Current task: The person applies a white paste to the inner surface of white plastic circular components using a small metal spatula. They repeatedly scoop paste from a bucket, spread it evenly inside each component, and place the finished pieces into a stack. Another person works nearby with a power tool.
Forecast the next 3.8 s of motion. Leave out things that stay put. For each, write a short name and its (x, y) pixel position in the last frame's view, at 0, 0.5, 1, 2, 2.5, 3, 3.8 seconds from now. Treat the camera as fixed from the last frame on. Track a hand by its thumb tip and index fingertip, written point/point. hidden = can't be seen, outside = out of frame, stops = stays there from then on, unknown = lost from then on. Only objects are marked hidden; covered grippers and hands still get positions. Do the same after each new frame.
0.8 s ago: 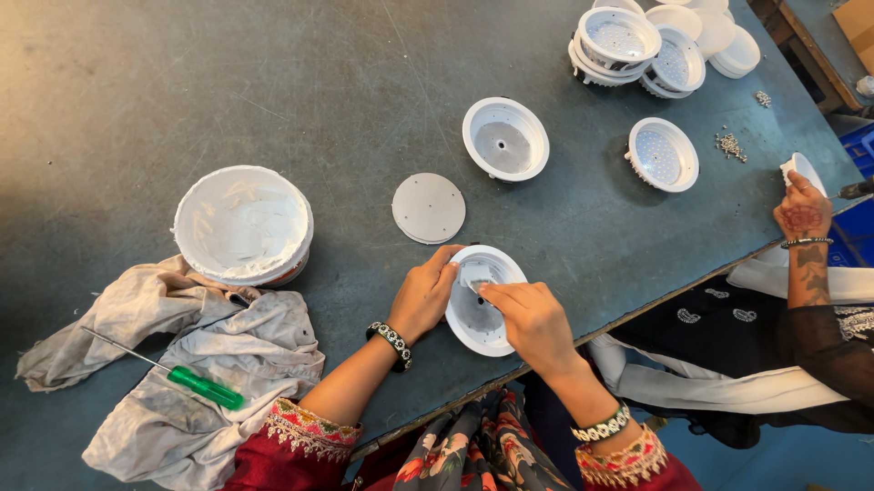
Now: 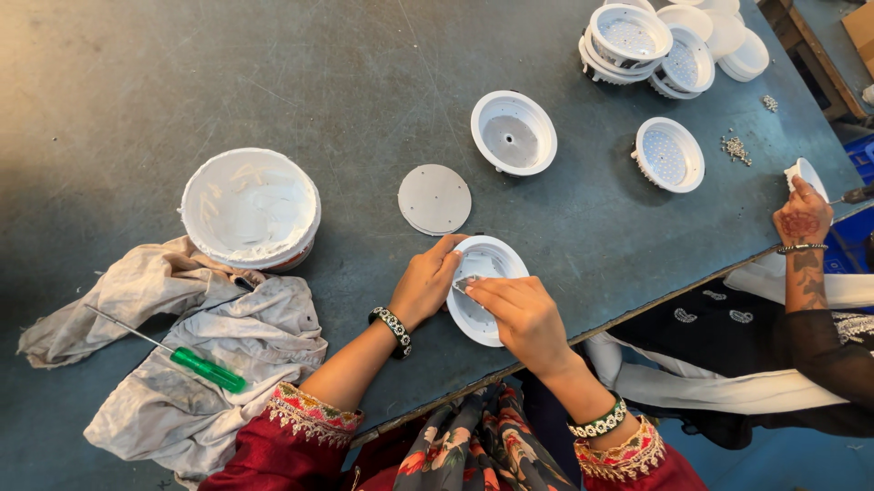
small metal spatula: (467, 284) (480, 299) (456, 279) (277, 198) (271, 210) (267, 219) (256, 220)
left hand: (454, 253)/(471, 246) (450, 250)/(462, 241) (445, 250)/(460, 244) (455, 253)/(460, 234) (456, 255)/(451, 259) (454, 261)/(459, 241) (459, 262)/(460, 260)
right hand: (493, 306)/(474, 289) (518, 314)/(489, 306) (491, 295)/(469, 281) (341, 182)/(283, 197) (269, 214)/(276, 211) (303, 195)/(269, 209) (281, 213)/(262, 209)

